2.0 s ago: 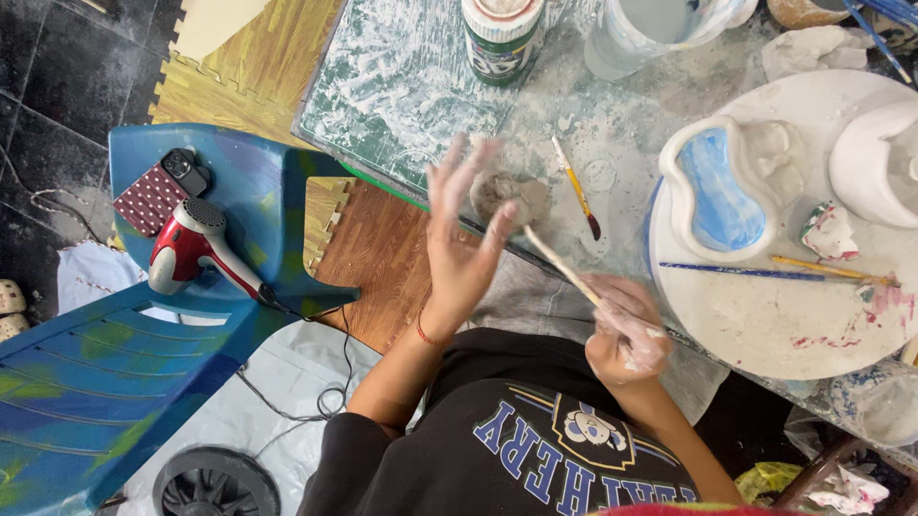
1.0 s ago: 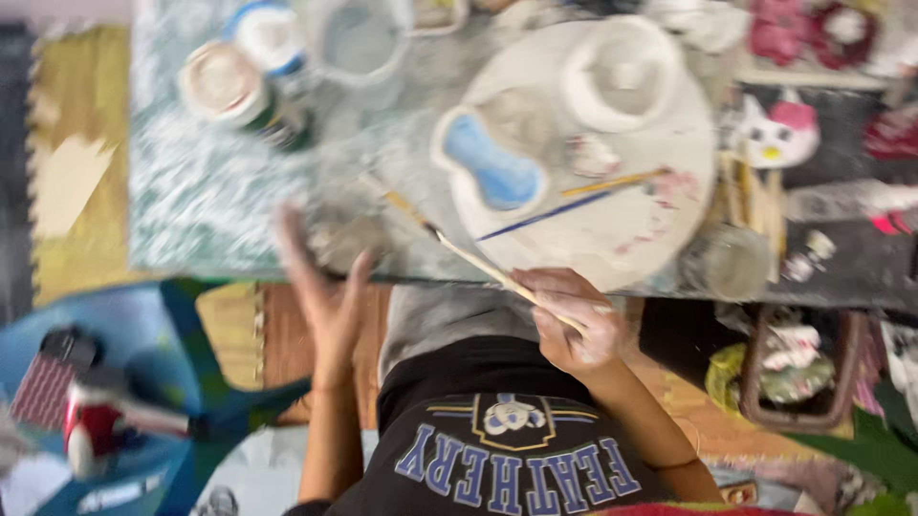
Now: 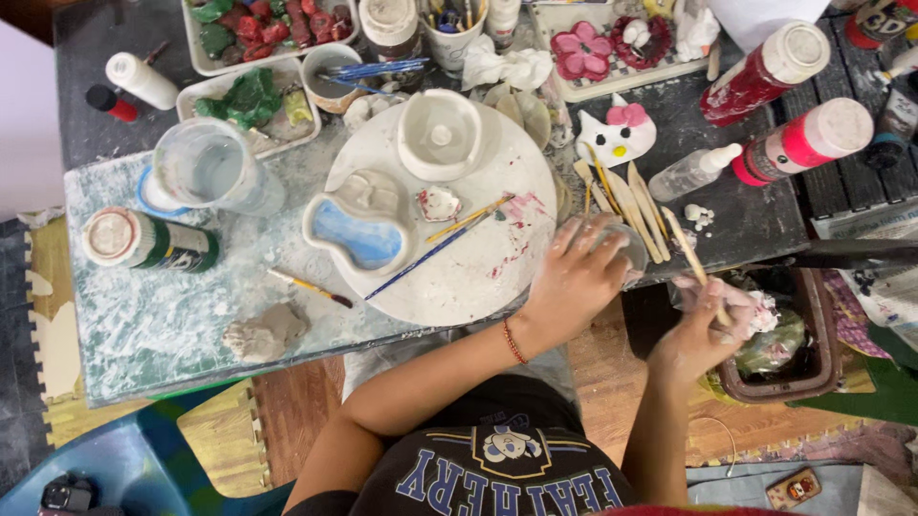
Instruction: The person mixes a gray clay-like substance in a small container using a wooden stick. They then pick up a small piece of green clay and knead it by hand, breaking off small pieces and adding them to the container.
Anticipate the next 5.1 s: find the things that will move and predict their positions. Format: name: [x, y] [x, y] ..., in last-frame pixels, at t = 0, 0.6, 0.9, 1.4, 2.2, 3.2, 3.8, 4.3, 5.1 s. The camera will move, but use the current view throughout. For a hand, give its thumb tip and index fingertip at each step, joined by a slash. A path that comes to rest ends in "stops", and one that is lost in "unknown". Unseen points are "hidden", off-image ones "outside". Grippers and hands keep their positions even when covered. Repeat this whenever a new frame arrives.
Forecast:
wooden sculpting stick: [694, 264] [792, 223] [791, 169] [814, 143] stops
bunch of small pale clay lumps: [699, 216] [699, 216] [699, 216] [699, 216] [696, 194] hidden hidden [637, 234] [637, 234]
left hand: [625, 276]/[613, 264] [624, 250]/[612, 238] [619, 240]/[628, 228] [630, 230]/[639, 209] [646, 264]/[659, 186] [650, 261]/[639, 179] [632, 239]/[661, 205] [630, 236]/[637, 190] [637, 240]/[657, 177]
right hand: [720, 280]/[713, 288] [754, 270]/[750, 270] [745, 203]/[749, 195] [692, 196]/[711, 190] [696, 206]/[709, 169] [699, 198]/[706, 184] [683, 223]/[689, 214] [704, 211]/[714, 203] [735, 214]/[745, 200]

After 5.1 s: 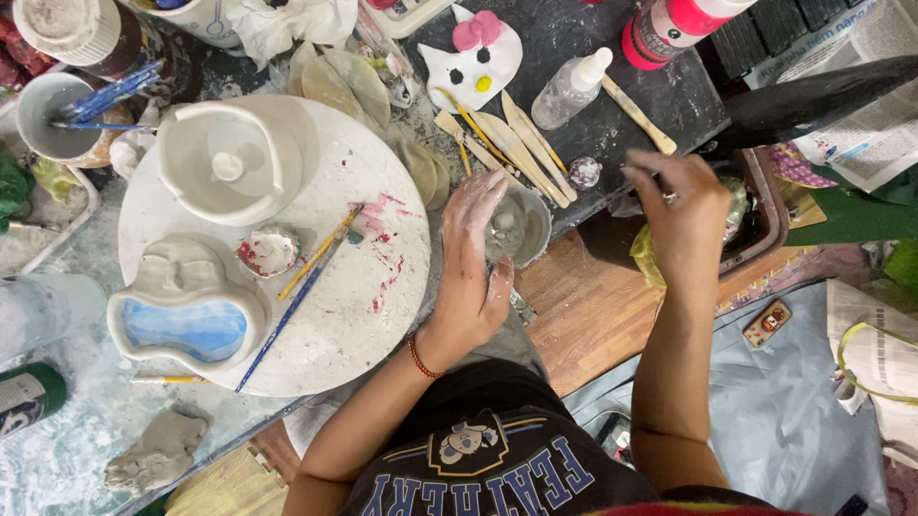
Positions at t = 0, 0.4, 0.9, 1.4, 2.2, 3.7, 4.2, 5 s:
green and white clay piece with red stains: [268, 251] [268, 251] [268, 251] [268, 251] [322, 266] [538, 240] [532, 217] [551, 222]
left hand: [504, 257]/[494, 184] [514, 271]/[510, 193] [464, 308]/[458, 251] [355, 287]/[327, 263] [343, 289]/[324, 276] [538, 267]/[526, 230] [537, 259]/[525, 235] [552, 260]/[543, 225]
right hand: [631, 167]/[637, 148] [612, 173]/[620, 167] [564, 259]/[544, 241] [537, 262]/[536, 243] [401, 269]/[403, 249] [570, 242]/[575, 226] [548, 246]/[563, 234] [613, 265]/[621, 252]

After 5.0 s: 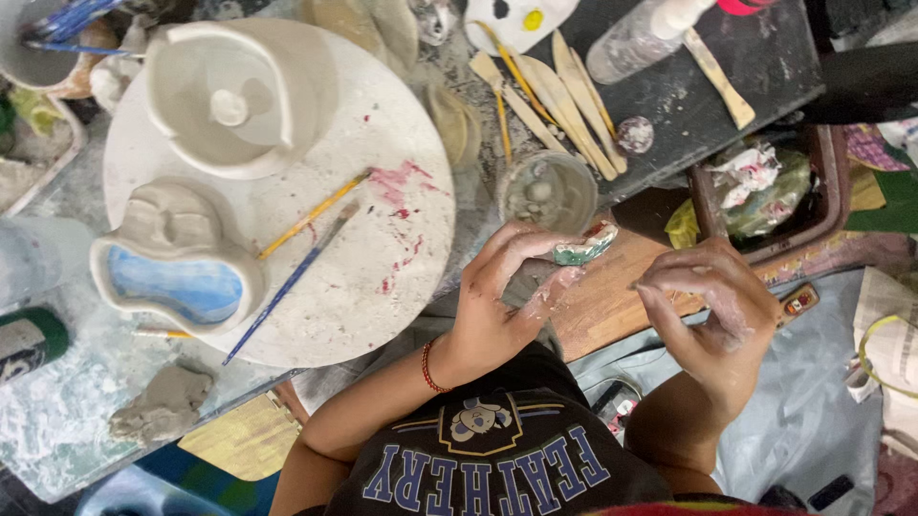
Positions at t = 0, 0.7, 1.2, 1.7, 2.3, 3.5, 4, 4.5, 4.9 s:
green and white clay piece with red stains: [585, 245] [583, 265] [569, 263] [562, 237] [563, 232] [581, 222] [593, 220] [598, 205] [632, 210]
left hand: [573, 278]/[570, 239] [579, 286]/[570, 256] [568, 284]/[557, 253] [565, 259]/[548, 225] [564, 254]/[551, 223] [558, 240]/[562, 210] [554, 228]/[558, 198] [551, 233]/[558, 194] [551, 245]/[568, 193]
right hand: [640, 286]/[654, 277] [599, 274]/[627, 256] [586, 269]/[596, 252] [605, 229]/[598, 220] [570, 243]/[575, 211] [592, 223]/[588, 203] [582, 210]/[587, 192] [593, 207]/[600, 186] [617, 211]/[606, 185]

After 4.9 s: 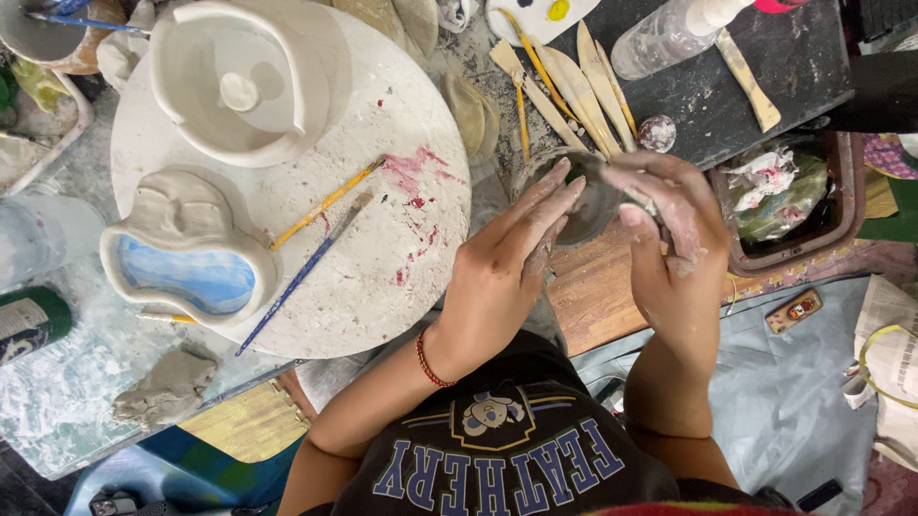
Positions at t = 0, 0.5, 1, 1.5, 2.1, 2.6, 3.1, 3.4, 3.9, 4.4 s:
green and white clay piece with red stains: [641, 205] [608, 218] [592, 203] [565, 206] [584, 214] [581, 201] hidden hidden hidden [592, 234]
left hand: [555, 238]/[576, 186] [570, 247]/[575, 206] [550, 231]/[564, 189] [552, 226]/[563, 186] [562, 233]/[573, 197] [558, 217]/[565, 188] [534, 235]/[560, 189] [516, 223]/[539, 173] [527, 226]/[539, 177] [564, 259]/[580, 221]
right hand: [625, 205]/[616, 178] [585, 226]/[603, 201] [602, 206]/[599, 188] [582, 200]/[574, 180] [591, 222]/[591, 203] [582, 209]/[587, 190] [578, 220]/[582, 183] [566, 219]/[575, 188] [557, 212]/[563, 198] [592, 245]/[610, 221]

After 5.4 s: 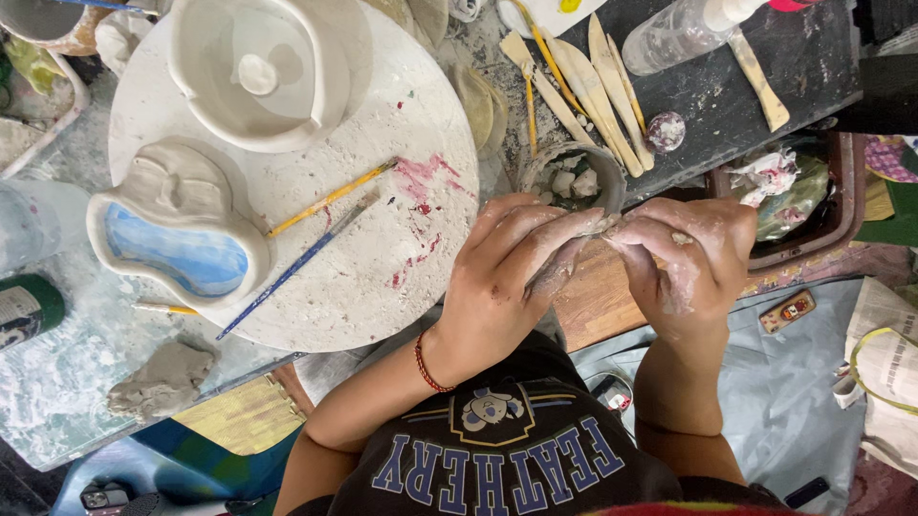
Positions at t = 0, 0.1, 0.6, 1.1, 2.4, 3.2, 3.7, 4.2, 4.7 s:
green and white clay piece with red stains: [605, 224] [606, 224] [607, 227] [611, 244] [612, 245] [615, 242] [595, 268] stops
left hand: [576, 256]/[591, 211] [577, 255]/[593, 210] [580, 254]/[593, 212] [586, 277]/[599, 238] [587, 285]/[606, 238] [590, 280]/[610, 243] [579, 290]/[598, 254] stops
right hand: [603, 228]/[626, 228] [604, 229]/[626, 230] [595, 229]/[626, 234] [598, 248]/[623, 252] [593, 258]/[616, 269] [601, 249]/[621, 267] [603, 257]/[622, 271] [606, 266]/[627, 279] [606, 267]/[631, 266]

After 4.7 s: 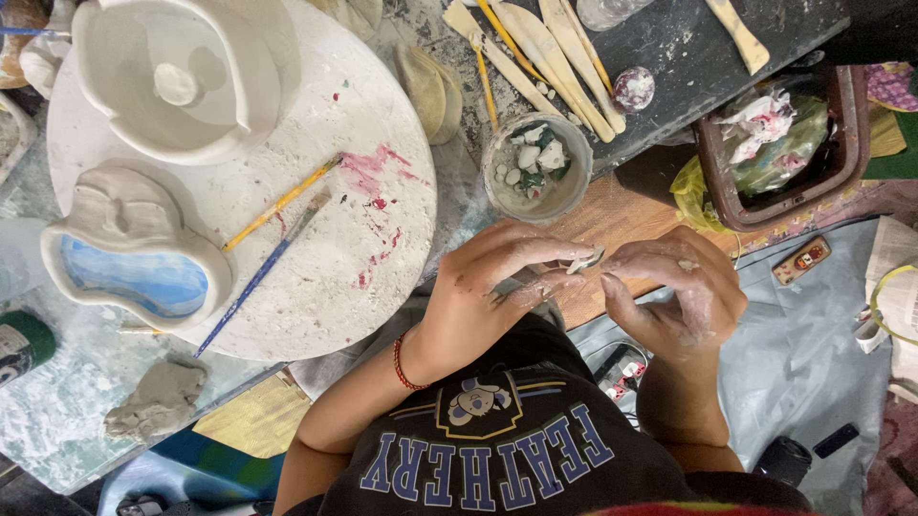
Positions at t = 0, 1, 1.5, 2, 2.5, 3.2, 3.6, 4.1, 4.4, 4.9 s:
green and white clay piece with red stains: [585, 261] [576, 244] [568, 245] [565, 236] hidden hidden hidden [554, 222] [559, 229] [567, 235]
left hand: [565, 288]/[580, 247] [546, 274]/[566, 233] [536, 269]/[560, 231] [529, 264]/[552, 224] [512, 220]/[528, 172] [486, 222]/[510, 156] [528, 224]/[511, 159] [544, 247]/[545, 200] [542, 256]/[547, 203] [545, 253]/[556, 209]
right hand: [599, 259]/[623, 257] [587, 254]/[610, 253] [576, 235]/[603, 240] [574, 242]/[584, 243] [585, 211]/[594, 202] [552, 162]/[555, 151] [570, 186]/[574, 183] [560, 233]/[586, 207] [562, 236]/[583, 221] [604, 234]/[616, 227]

